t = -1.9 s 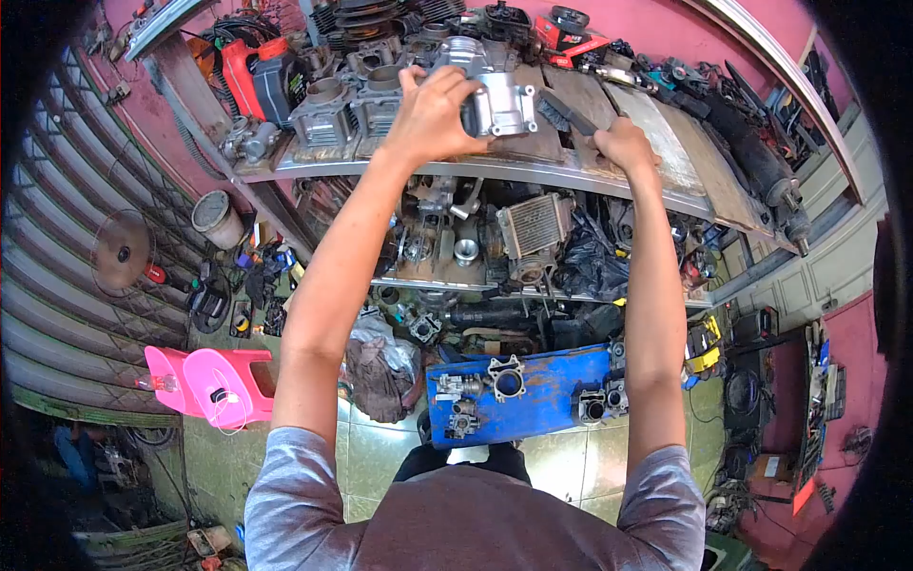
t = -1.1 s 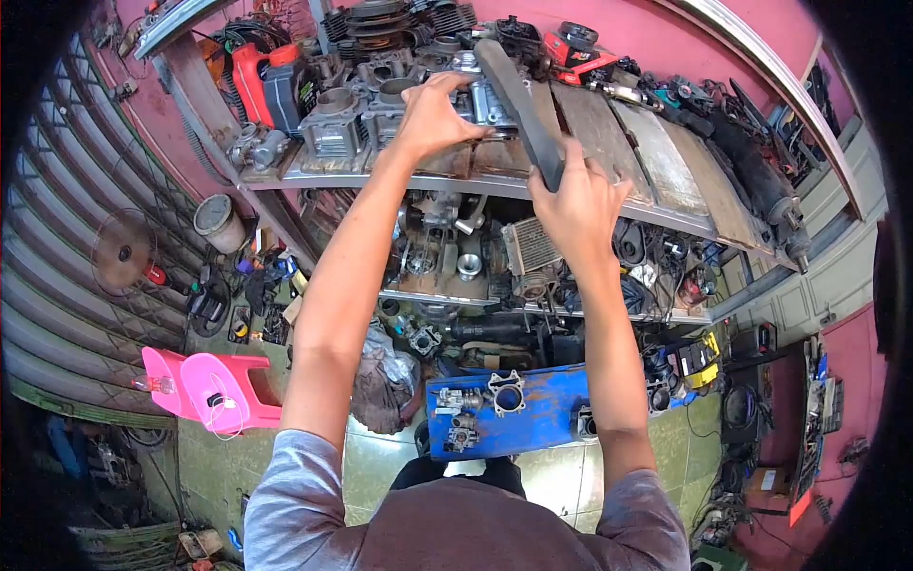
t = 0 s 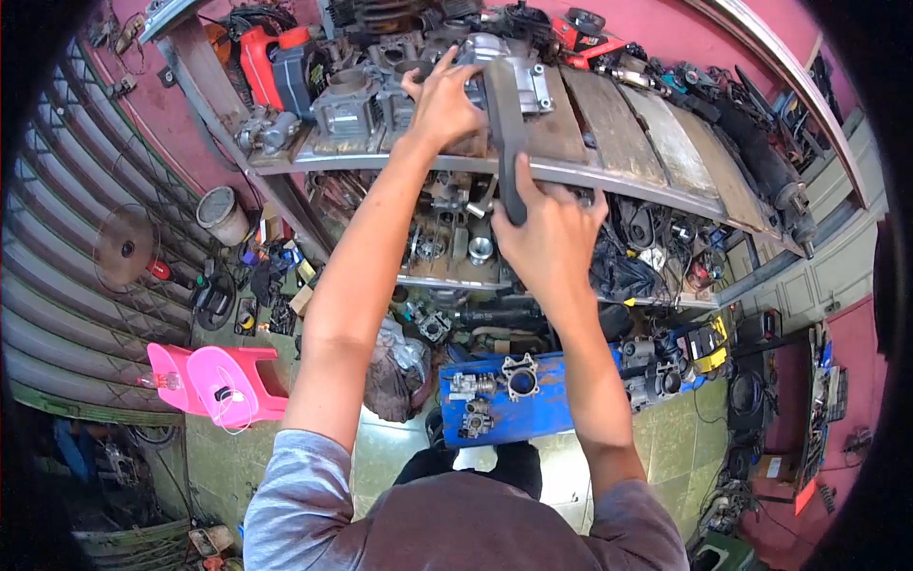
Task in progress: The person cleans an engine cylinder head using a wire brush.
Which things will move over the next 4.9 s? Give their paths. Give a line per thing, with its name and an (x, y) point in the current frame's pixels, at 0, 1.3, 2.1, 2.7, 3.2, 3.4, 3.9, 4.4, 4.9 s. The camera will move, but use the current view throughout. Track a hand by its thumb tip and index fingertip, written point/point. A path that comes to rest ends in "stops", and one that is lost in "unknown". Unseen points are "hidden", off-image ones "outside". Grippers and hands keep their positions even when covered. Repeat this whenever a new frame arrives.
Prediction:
dark-handled wire brush: (506, 136) (514, 142) (537, 98) (571, 125) (547, 91) (533, 145) (537, 96) (562, 134) (569, 114)
right hand: (501, 200)/(522, 151) (514, 202)/(532, 152) (516, 162)/(545, 123) (540, 168)/(572, 150) (524, 148)/(548, 110) (515, 205)/(529, 164) (525, 155)/(543, 114) (544, 184)/(568, 147) (536, 160)/(566, 135)

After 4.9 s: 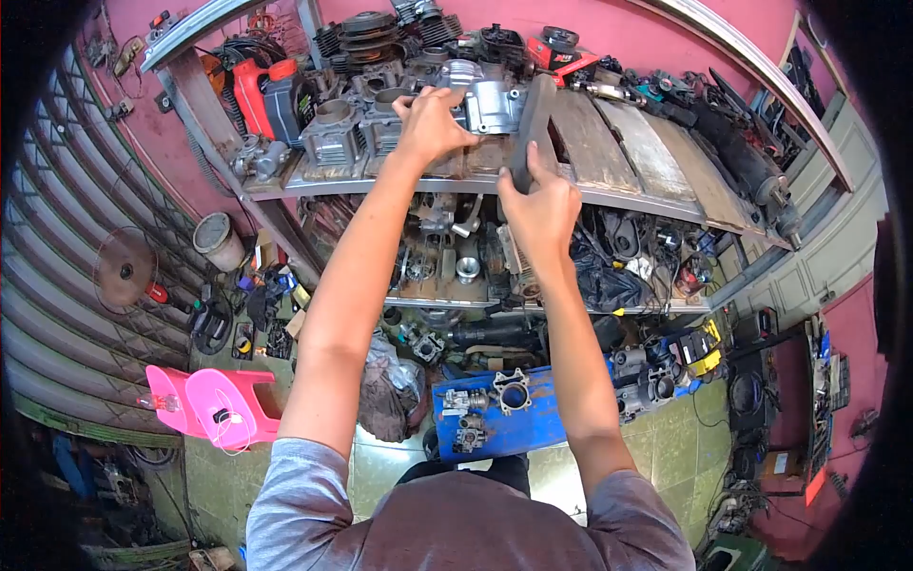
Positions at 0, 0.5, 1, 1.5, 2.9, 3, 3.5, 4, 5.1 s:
silver engine cylinder block: (492, 108) (491, 127) (502, 142) (503, 137) (517, 131) (517, 130) (517, 129) (525, 131) (516, 119)
dark-handled wire brush: (532, 131) (526, 174) (541, 190) (550, 189) (501, 141) (503, 156) (501, 156) (512, 172) (504, 119)
left hand: (475, 141)/(464, 92) (476, 158)/(470, 111) (501, 176)/(487, 129) (494, 163)/(453, 122) (494, 165)/(463, 98) (492, 162)/(463, 100) (488, 154)/(467, 99) (486, 155)/(474, 99) (482, 154)/(465, 85)
right hand: (502, 176)/(532, 151) (498, 233)/(517, 192) (515, 243)/(537, 206) (529, 252)/(547, 212) (492, 199)/(505, 164) (494, 217)/(507, 180) (495, 218)/(507, 182) (505, 233)/(517, 196) (493, 178)/(507, 140)

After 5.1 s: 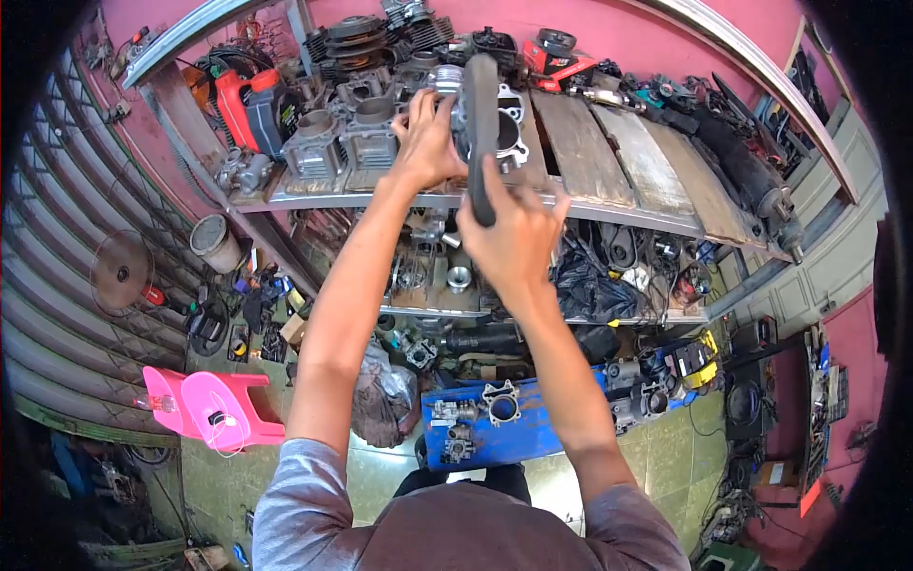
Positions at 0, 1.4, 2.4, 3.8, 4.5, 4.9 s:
dark-handled wire brush: (482, 136) (527, 154) (510, 187) (528, 138) (537, 205) (533, 180)
right hand: (469, 200)/(485, 159) (506, 214)/(528, 173) (496, 252)/(509, 212) (506, 198)/(529, 161) (507, 265)/(530, 235) (508, 237)/(532, 204)

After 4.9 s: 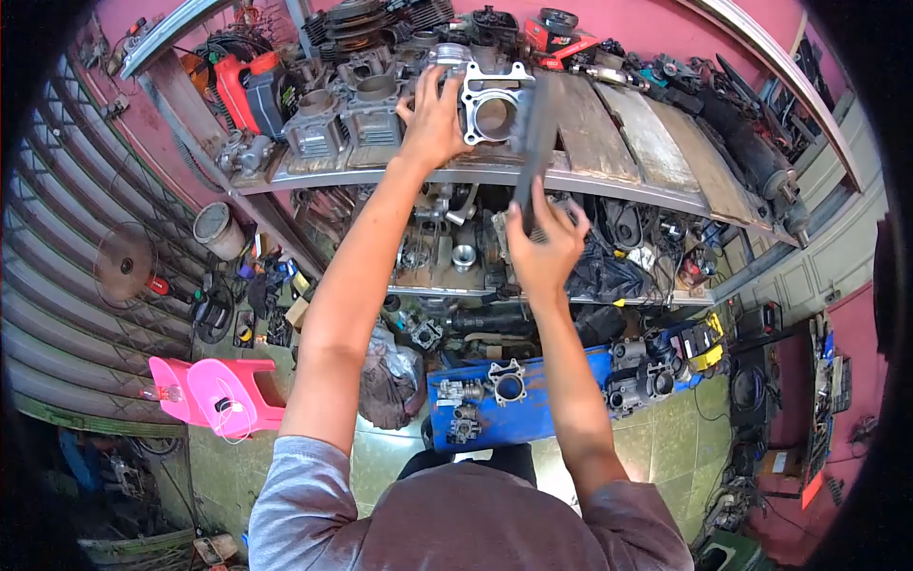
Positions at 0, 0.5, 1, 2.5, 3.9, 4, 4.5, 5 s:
silver engine cylinder block: (494, 108) (491, 110) (493, 110) (514, 116) (455, 103) (448, 103) (443, 105) (455, 100)
dark-handled wire brush: (536, 151) (519, 156) (521, 164) (545, 189) (456, 111) (462, 110) (461, 115) (416, 139)
left hand: (471, 144)/(460, 74) (472, 148)/(460, 74) (471, 148)/(462, 75) (508, 150)/(477, 77) (444, 140)/(411, 86) (447, 138)/(414, 86) (446, 138)/(417, 85) (436, 132)/(414, 83)
right hand: (512, 209)/(536, 175) (501, 223)/(513, 186) (505, 233)/(518, 193) (519, 252)/(537, 221) (467, 177)/(480, 127) (467, 175)/(483, 127) (467, 176)/(477, 128) (432, 200)/(427, 155)

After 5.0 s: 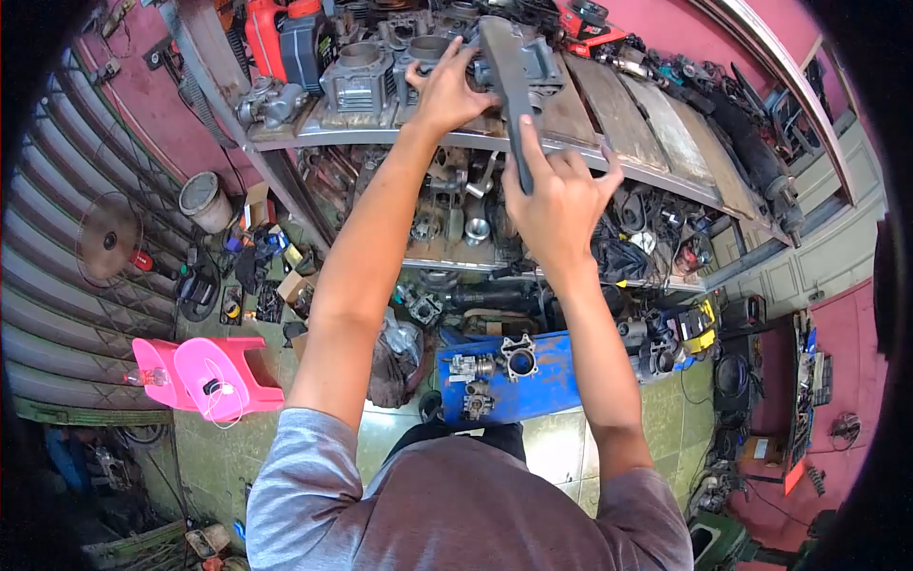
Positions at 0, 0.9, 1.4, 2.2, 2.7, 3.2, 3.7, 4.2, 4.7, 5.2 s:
dark-handled wire brush: (511, 100) (508, 129) (539, 139) (541, 148) (545, 107) (537, 173) (581, 123) (592, 161) (577, 132) (524, 144)
left hand: (494, 99)/(477, 48) (476, 98)/(485, 55) (505, 111)/(484, 50) (505, 111)/(488, 54) (508, 109)/(487, 51) (506, 107)/(485, 50) (510, 110)/(485, 53) (506, 115)/(479, 54) (508, 115)/(477, 50) (497, 115)/(482, 57)
right hand: (517, 163)/(525, 117) (511, 195)/(524, 153) (526, 206)/(547, 163) (526, 209)/(549, 166) (535, 173)/(555, 131) (529, 247)/(545, 202) (560, 190)/(583, 150) (574, 212)/(595, 179) (558, 202)/(582, 162) (510, 216)/(527, 173)

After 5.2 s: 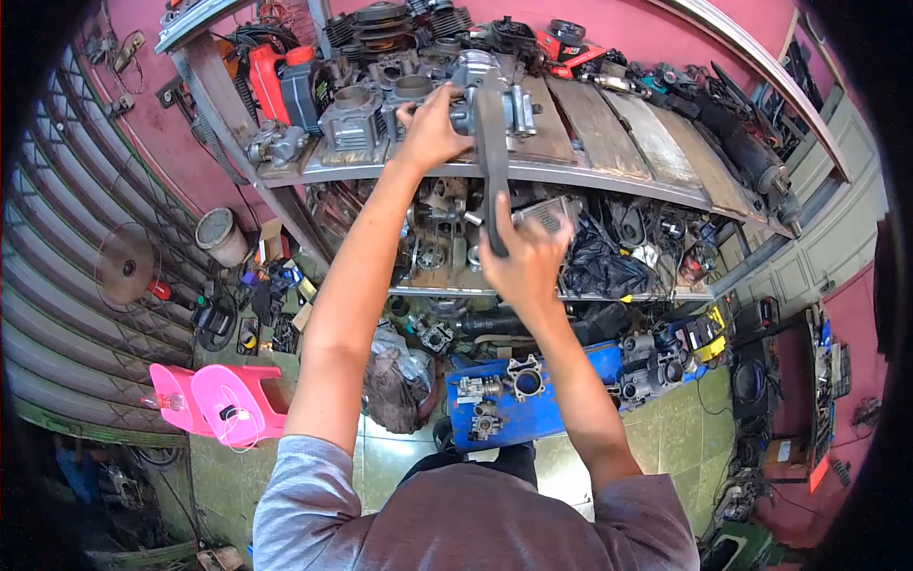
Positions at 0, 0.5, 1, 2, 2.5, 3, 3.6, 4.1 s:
silver engine cylinder block: (496, 113) (493, 112) (497, 113) (517, 130) (532, 120) (514, 120) (522, 105) (522, 108)
dark-handled wire brush: (494, 167) (521, 160) (555, 171) (578, 192) (581, 191) (562, 177) (566, 179) (520, 132)
left hand: (476, 143)/(458, 92) (488, 143)/(461, 92) (484, 138)/(465, 87) (494, 148)/(497, 95) (500, 136)/(524, 99) (514, 150)/(478, 112) (510, 143)/(486, 104) (500, 147)/(481, 108)
right hand: (488, 235)/(497, 194) (517, 224)/(528, 181) (538, 223)/(554, 194) (564, 252)/(585, 216) (571, 240)/(587, 212) (543, 235)/(565, 199) (551, 232)/(572, 197) (520, 189)/(530, 152)

